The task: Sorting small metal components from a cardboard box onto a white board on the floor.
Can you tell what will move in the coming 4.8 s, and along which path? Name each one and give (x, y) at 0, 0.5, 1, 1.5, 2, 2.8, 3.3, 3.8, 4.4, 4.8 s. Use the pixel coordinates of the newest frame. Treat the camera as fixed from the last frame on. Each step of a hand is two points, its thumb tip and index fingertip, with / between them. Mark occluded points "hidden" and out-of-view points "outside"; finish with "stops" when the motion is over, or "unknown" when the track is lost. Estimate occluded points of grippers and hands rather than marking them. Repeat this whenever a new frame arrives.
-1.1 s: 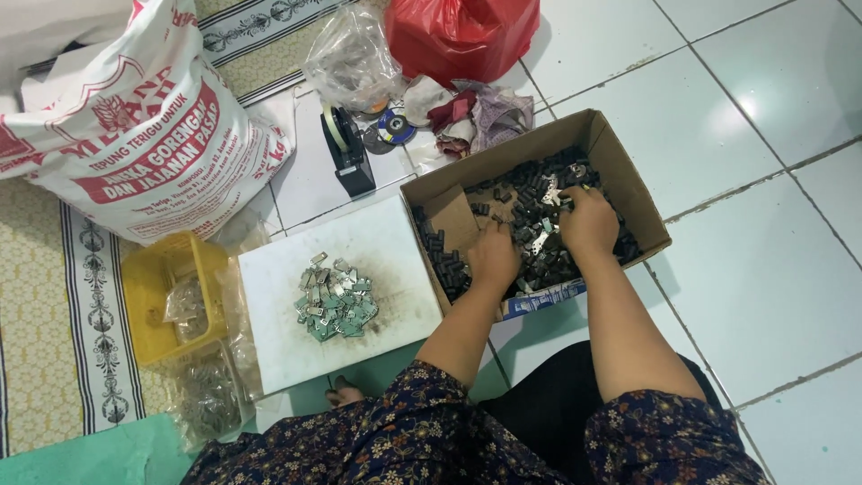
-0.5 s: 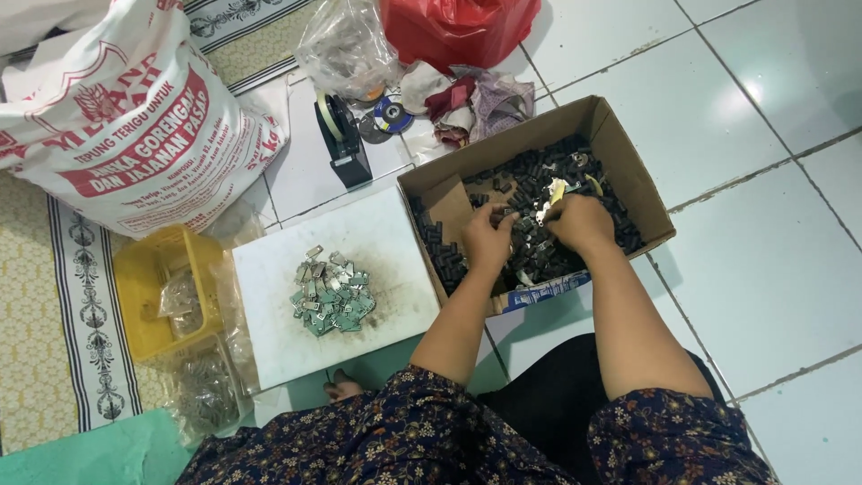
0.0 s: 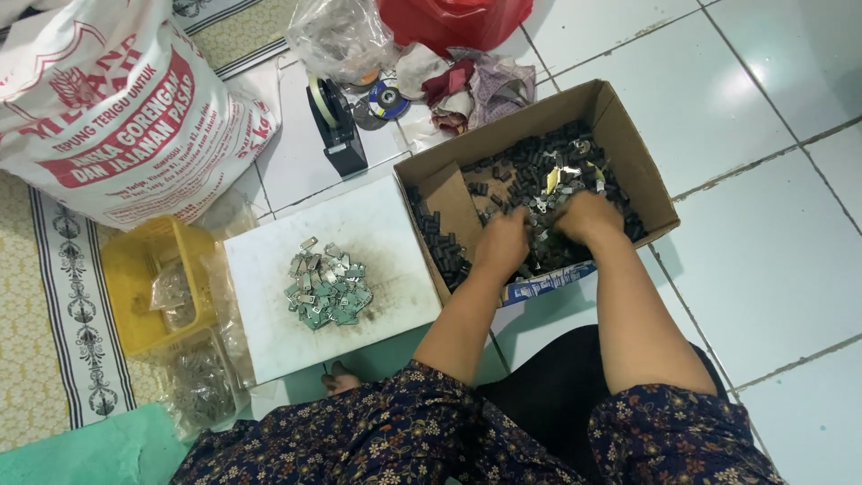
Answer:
bunch of small metal components: hidden hidden hidden (515, 206) (508, 208) (530, 202) (517, 208) (536, 202) (498, 213) (500, 220)
left hand: (520, 232)/(520, 221) (524, 225)/(522, 222) (527, 223)/(525, 220) (522, 209)/(524, 196) (517, 208)/(517, 194) (531, 203)/(526, 190) (521, 203)/(522, 193) (537, 206)/(534, 193) (507, 214)/(494, 199) (512, 227)/(502, 206)
right hand: (560, 223)/(563, 218) (568, 224)/(566, 214) (574, 222)/(577, 214) (582, 218)/(575, 212) (593, 207)/(588, 200) (556, 208)/(560, 198) (585, 226)/(583, 222) (542, 220)/(548, 211) (539, 231)/(543, 231) (529, 245)/(535, 235)

